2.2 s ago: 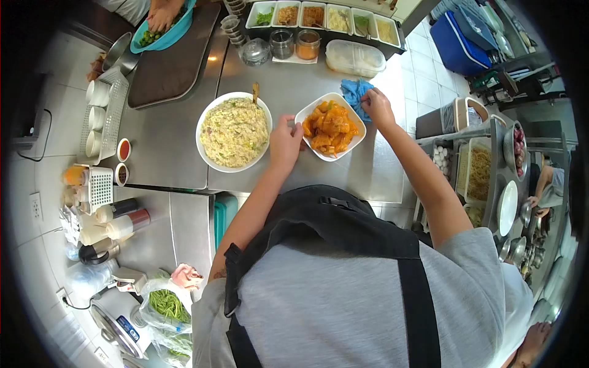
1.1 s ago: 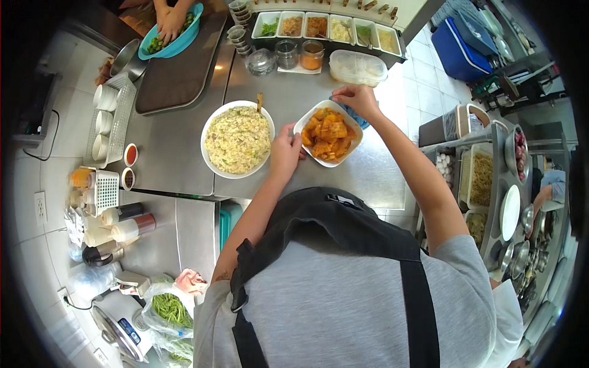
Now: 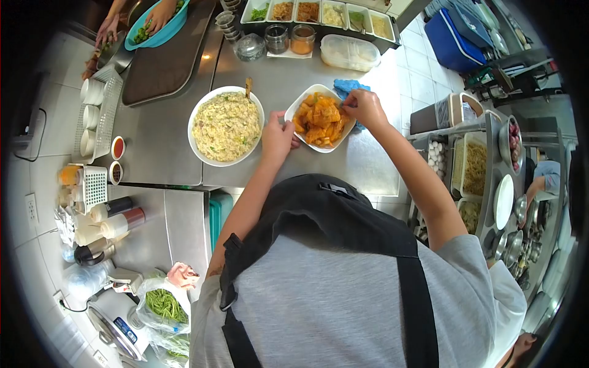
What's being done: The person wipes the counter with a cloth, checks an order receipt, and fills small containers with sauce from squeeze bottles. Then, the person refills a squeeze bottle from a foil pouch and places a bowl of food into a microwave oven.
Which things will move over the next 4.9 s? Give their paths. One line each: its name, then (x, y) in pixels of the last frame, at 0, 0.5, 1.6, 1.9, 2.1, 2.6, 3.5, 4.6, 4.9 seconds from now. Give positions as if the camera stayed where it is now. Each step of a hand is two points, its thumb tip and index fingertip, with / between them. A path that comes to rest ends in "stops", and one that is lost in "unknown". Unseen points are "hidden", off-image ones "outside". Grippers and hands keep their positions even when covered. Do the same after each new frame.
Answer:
blue cloth: (351, 90) (357, 109) (352, 90) (351, 89) (353, 97) (354, 93) (359, 114) stops
left hand: (292, 123)/(287, 117) (294, 129)/(286, 124) (297, 101)/(295, 99) (294, 105)/(294, 105) (292, 110)/(289, 110) (303, 99)/(304, 92) (286, 122)/(287, 113) (288, 126)/(286, 119) (288, 126)/(287, 120)
right hand: (347, 107)/(349, 103) (353, 122)/(359, 119) (339, 100)/(342, 98) (341, 109)/(346, 106) (361, 110)/(364, 108) (363, 110)/(363, 104) (341, 103)/(342, 100) (350, 107)/(351, 104) (347, 110)/(350, 107)

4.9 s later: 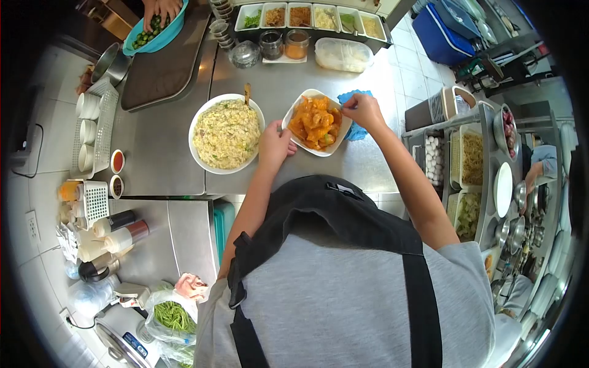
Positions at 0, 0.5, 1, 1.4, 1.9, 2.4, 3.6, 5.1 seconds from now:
square white bowl of orange food: (317, 122) (315, 122) (312, 124) (315, 121) (318, 108) (308, 114) (144, 137) (144, 137)
round white bowl of fried rice: (226, 133) (226, 133) (226, 133) (226, 133) (226, 133) (226, 133) (189, 137) (189, 130)
blue cloth: (355, 112) (357, 103) (336, 76) (342, 100) (339, 150) hidden (307, 117) (413, 135)
left hand: (289, 130)/(287, 124) (285, 128)/(283, 122) (300, 94)/(292, 92) (303, 90)/(294, 90) (305, 127)/(304, 125) (278, 140)/(282, 131) (165, 164)/(172, 160) (294, 159)/(288, 144)
right hand: (345, 111)/(348, 108) (353, 131)/(351, 115) (329, 80)/(334, 78) (335, 91)/(332, 95) (352, 136)/(345, 138) (320, 113)/(303, 109) (221, 129)/(223, 132) (418, 127)/(414, 118)

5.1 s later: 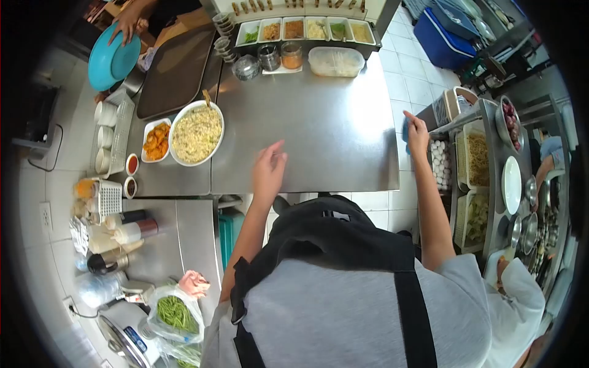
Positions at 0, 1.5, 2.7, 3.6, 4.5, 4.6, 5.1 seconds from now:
blue cloth: (407, 132) (299, 119) (300, 151) (294, 127) (306, 110) (302, 120) (312, 99)
left hand: (287, 156)/(282, 143) (274, 127)/(264, 123) (268, 147)/(269, 135) (253, 153)/(238, 146) (316, 142)/(301, 120) (300, 158)/(286, 134) unknown
right hand: (411, 122)/(406, 114) (351, 81)/(339, 73) (332, 133)/(334, 121) (360, 157)/(349, 148) (308, 127)/(300, 114) (309, 130)/(303, 110) (322, 108)/(318, 89)

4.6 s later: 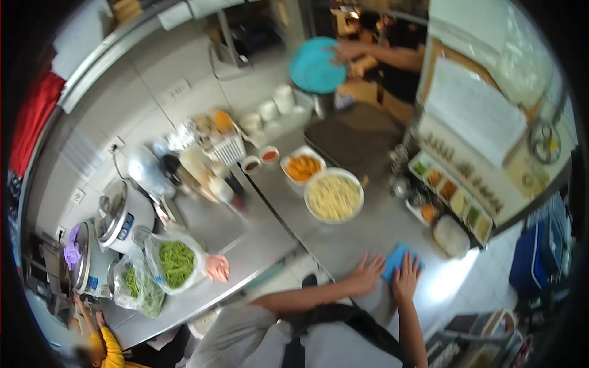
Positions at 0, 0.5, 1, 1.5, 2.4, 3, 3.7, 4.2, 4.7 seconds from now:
blue cloth: (401, 260) (417, 251) (422, 259) (414, 255) (414, 255) (417, 251) (420, 254) (418, 255) (416, 258)
white paper order receipt: hidden (195, 6) (223, 21) (369, 240) (369, 243) (367, 223) (206, 3) hidden hidden
left hand: (376, 282)/(384, 260) (221, 56)/(221, 48) (222, 29)/(223, 16) (357, 254)/(366, 240) (358, 256)/(368, 240) (361, 235)/(369, 220) (205, 5)/(201, 1) (278, 143)/(275, 135) (266, 291)/(265, 285)
right hand: (398, 270)/(407, 255) (417, 263)/(426, 248) (422, 263)/(428, 246) (374, 249)/(376, 248) (369, 250)/(371, 248) (409, 261)/(417, 254) (416, 268)/(422, 262) (408, 265)/(424, 253) (346, 271)/(349, 249)

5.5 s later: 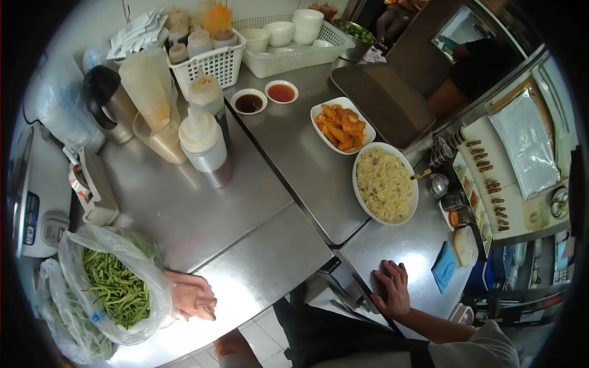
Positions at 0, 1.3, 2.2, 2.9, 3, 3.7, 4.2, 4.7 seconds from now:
squeeze bottle of tan sauce: hidden hidden hidden (207, 11) (207, 11) hidden (301, 196) (294, 176)
small clear lidded sauce cup: hidden hidden hidden hidden hidden (183, 342) (239, 227) (230, 229)
left hand: (194, 312)/(212, 300) (205, 304)/(216, 299) (205, 303)/(213, 301) (233, 334)/(232, 332) (234, 344)/(233, 341) (199, 354)/(187, 336) (239, 247)/(215, 224) (230, 249)/(210, 231)
right hand: (373, 296)/(378, 274) (374, 295)/(377, 272) (376, 296)/(380, 274) (210, 5)/outside (207, 6)/outside unknown

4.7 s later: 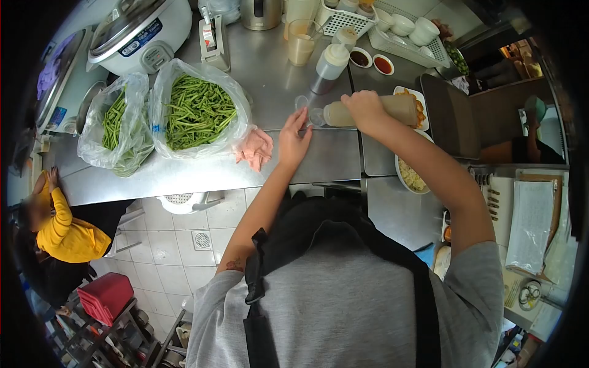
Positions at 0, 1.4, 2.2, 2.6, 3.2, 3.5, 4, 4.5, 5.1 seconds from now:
squeeze bottle of tan sauce: (370, 112) (355, 106) (281, 50) (288, 50) stops
small clear lidded sauce cup: (316, 117) (320, 117) (320, 117) (322, 116) (323, 119) (374, 135) (436, 161) (473, 180) hidden
small clear empty sauce cup: (302, 105) (302, 105) (300, 107) (297, 109) (310, 113) (317, 116) (328, 120) (317, 110) hidden
left hand: (310, 127)/(307, 108) (314, 127)/(302, 100) (308, 127)/(286, 98) (297, 121)/(283, 105) (313, 151)/(326, 118) (313, 147)/(325, 120) (320, 135)/(328, 116) (317, 128)/(323, 109) (319, 106)/(326, 82)
right hand: (356, 113)/(350, 104) (360, 128)/(360, 94) (275, 67)/(297, 29) (318, 125)/(329, 89) (323, 124)/(321, 105) (321, 125)/(315, 114) (386, 126)/(384, 118) (471, 182)/(474, 180) (428, 141)/(431, 138)

